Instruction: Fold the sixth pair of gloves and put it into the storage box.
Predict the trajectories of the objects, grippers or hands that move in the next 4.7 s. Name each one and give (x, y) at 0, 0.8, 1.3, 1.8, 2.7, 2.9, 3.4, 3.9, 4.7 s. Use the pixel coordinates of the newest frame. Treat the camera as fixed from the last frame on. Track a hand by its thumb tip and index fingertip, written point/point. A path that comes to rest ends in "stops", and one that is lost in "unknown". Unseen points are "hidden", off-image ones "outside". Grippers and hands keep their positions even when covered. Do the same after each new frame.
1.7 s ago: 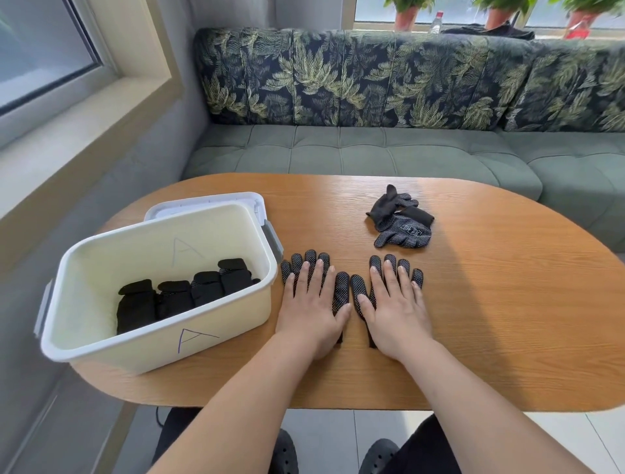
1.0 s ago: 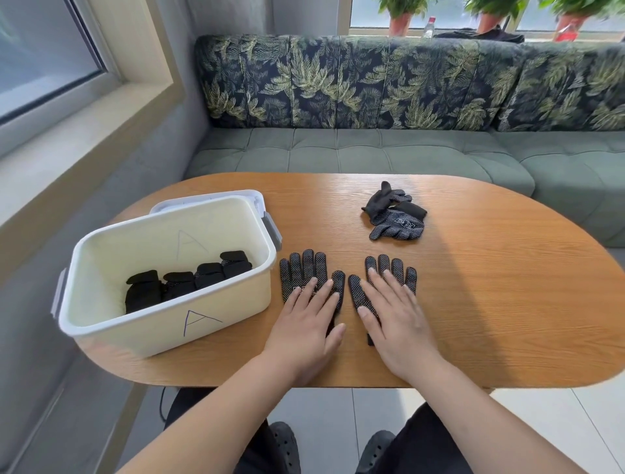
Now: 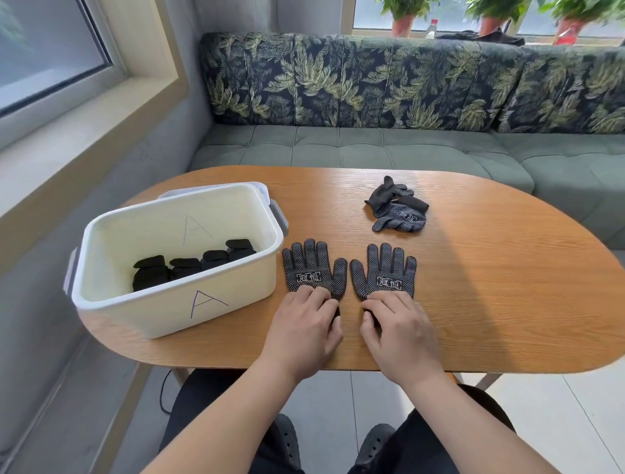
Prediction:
black dotted work glove: (311, 275) (309, 272) (382, 293) (407, 307) (398, 291) (384, 255) (353, 269) (354, 272) (354, 274)
black dotted work glove: (386, 277) (381, 275) (382, 265) (364, 274) (351, 277) (347, 283) (345, 277) (349, 279) hidden
left hand: (337, 317)/(331, 307) (325, 295)/(325, 292) (397, 302)/(379, 277) (360, 311)/(347, 281) (346, 325)/(341, 304) (344, 325)/(341, 307) (343, 324)/(340, 306) (344, 326)/(340, 309) (342, 326)/(340, 316)
right hand: (370, 314)/(366, 310) (361, 318)/(360, 301) (401, 303)/(394, 302) (435, 280)/(421, 296) (407, 254)/(401, 262) (390, 224)/(388, 216) (357, 302)/(352, 295) (364, 305)/(360, 299) (365, 311)/(357, 301)

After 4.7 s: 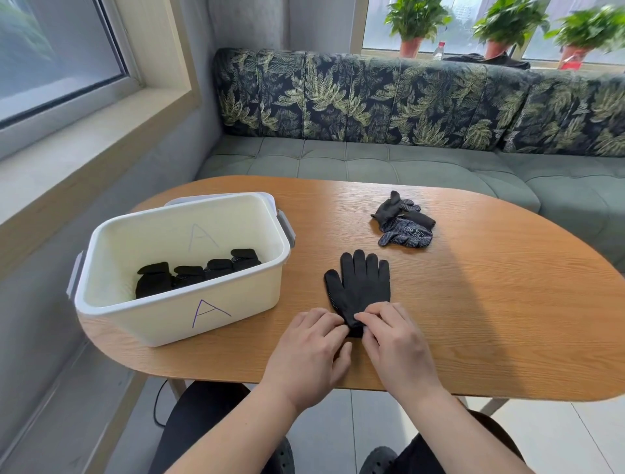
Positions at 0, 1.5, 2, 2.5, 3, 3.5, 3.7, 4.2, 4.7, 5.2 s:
black dotted work glove: (359, 288) (352, 284) (353, 278) (354, 295) (358, 297) (358, 297) (358, 296) (358, 295) (359, 295) (354, 301)
left hand: (347, 342)/(344, 332) (345, 342)/(339, 337) (344, 341)/(335, 328) (350, 328)/(341, 287) (350, 329)/(334, 287) (353, 332)/(338, 295) (348, 337)/(345, 325) (339, 334)/(337, 334) (345, 336)/(345, 317) (338, 336)/(341, 326)
right hand: (370, 327)/(362, 316) (336, 280)/(347, 257) (330, 278)/(345, 251) (356, 284)/(357, 262) (368, 314)/(376, 286) (369, 331)/(371, 318) (363, 340)/(367, 328) (363, 341)/(367, 329) (366, 338)/(369, 330) (365, 341)/(371, 326)

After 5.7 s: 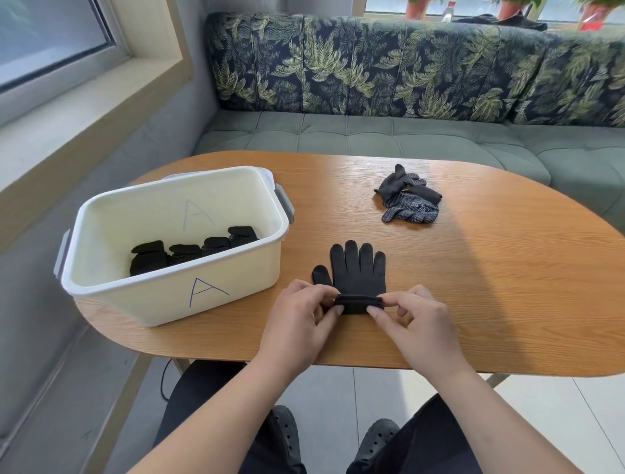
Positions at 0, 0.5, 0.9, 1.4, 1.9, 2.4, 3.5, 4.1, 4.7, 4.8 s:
black dotted work glove: (353, 281) (356, 282) (357, 282) (357, 282) (356, 282) (359, 290) (358, 287) (359, 288) (358, 291) (358, 294)
left hand: (339, 308)/(342, 298) (340, 307)/(340, 297) (340, 306)/(343, 294) (348, 313)/(341, 293) (343, 310)/(342, 289) (337, 303)/(339, 284) (349, 308)/(343, 287) (343, 309)/(340, 285) (337, 302)/(337, 280) (338, 301)/(338, 280)
right hand: (374, 315)/(377, 304) (376, 312)/(375, 302) (378, 310)/(373, 300) (375, 313)/(372, 297) (372, 313)/(371, 293) (380, 306)/(380, 282) (379, 307)/(370, 292) (375, 316)/(373, 294) (379, 313)/(375, 293) (381, 309)/(379, 291)

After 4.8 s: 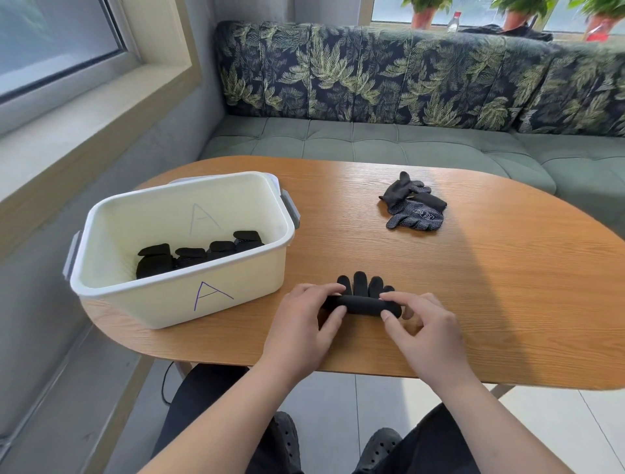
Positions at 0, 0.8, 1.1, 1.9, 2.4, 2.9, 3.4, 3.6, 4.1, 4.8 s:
black dotted work glove: (362, 301) (369, 305) (368, 302) (360, 299) (362, 299) (363, 308) (370, 299) (373, 297) (364, 238) (189, 203)
left hand: (342, 307)/(342, 286) (358, 328)/(356, 302) (359, 329)/(353, 296) (353, 327)/(353, 298) (345, 322)/(345, 295) (334, 308)/(330, 314) (369, 294)/(359, 286) (370, 294)/(358, 286) (358, 238)/(347, 231) (191, 195)/(196, 205)
right hand: (385, 316)/(383, 298) (399, 307)/(396, 293) (389, 316)/(383, 291) (379, 319)/(373, 298) (383, 307)/(375, 286) (384, 309)/(382, 296) (380, 312)/(382, 297) (391, 300)/(393, 294) (376, 233)/(377, 211) (228, 201)/(228, 197)

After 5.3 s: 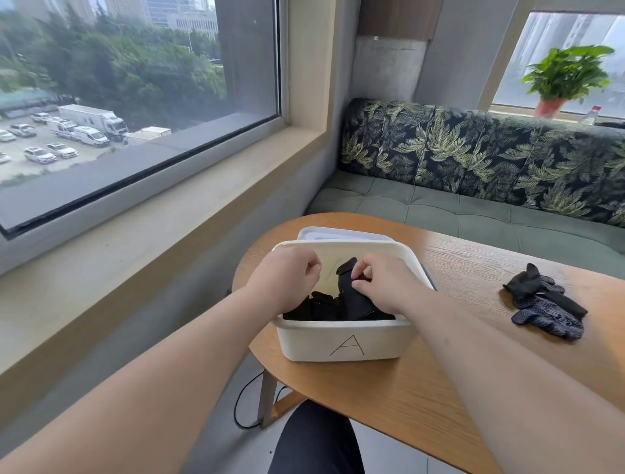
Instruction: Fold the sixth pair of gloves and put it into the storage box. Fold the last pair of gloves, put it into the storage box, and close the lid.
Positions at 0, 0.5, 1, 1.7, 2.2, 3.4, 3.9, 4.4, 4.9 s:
black dotted work glove: (353, 291) (321, 300) (314, 304) (323, 303) (349, 304) stops
black dotted work glove: (527, 284) (527, 284) (527, 284) (527, 284) (527, 284) (527, 284) (527, 284) (527, 284) (489, 313)
black dotted work glove: (553, 316) (553, 316) (553, 316) (553, 316) (553, 316) (553, 316) (560, 314) (542, 319) (526, 350)
left hand: (314, 262)/(316, 270) (312, 259)/(318, 265) (311, 258)/(315, 264) (314, 263)/(317, 264) (366, 263)/(368, 251) (513, 352)/(507, 309) (507, 354)/(494, 317) (503, 353)/(493, 316) (488, 362)/(494, 335)
right hand: (354, 280)/(355, 277) (327, 304)/(326, 296) (323, 308)/(324, 297) (354, 294)/(325, 293) (414, 271)/(385, 256) (531, 347)/(519, 318) (509, 310)/(519, 295) (497, 318)/(509, 302) (495, 370)/(487, 342)

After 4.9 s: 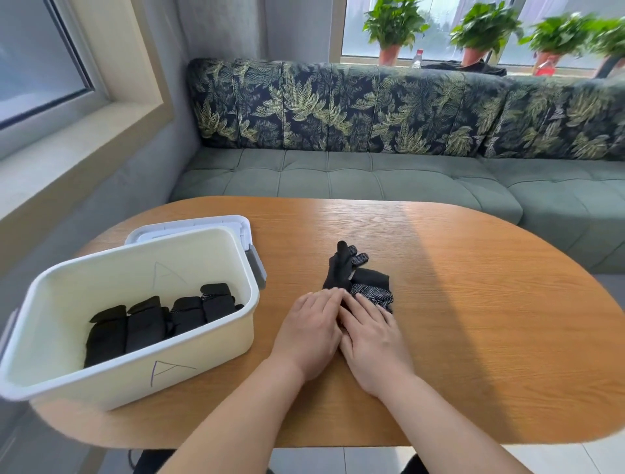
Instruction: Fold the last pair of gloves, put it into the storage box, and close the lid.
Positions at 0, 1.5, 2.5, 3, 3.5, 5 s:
black dotted work glove: (343, 268) (325, 245) (310, 295) (315, 306) stops
black dotted work glove: (371, 294) (376, 317) (366, 311) (370, 282) (373, 307) (384, 317)
left hand: (333, 322)/(339, 292) (309, 245)/(296, 223) (343, 358)/(329, 315) (332, 363)/(329, 345) (333, 363)/(331, 344) (335, 374)/(333, 356)
right hand: (340, 328)/(335, 300) (388, 333)/(389, 333) (369, 352)/(369, 327) (393, 256)/(389, 247) (355, 343)/(362, 334) (376, 360)/(374, 348)

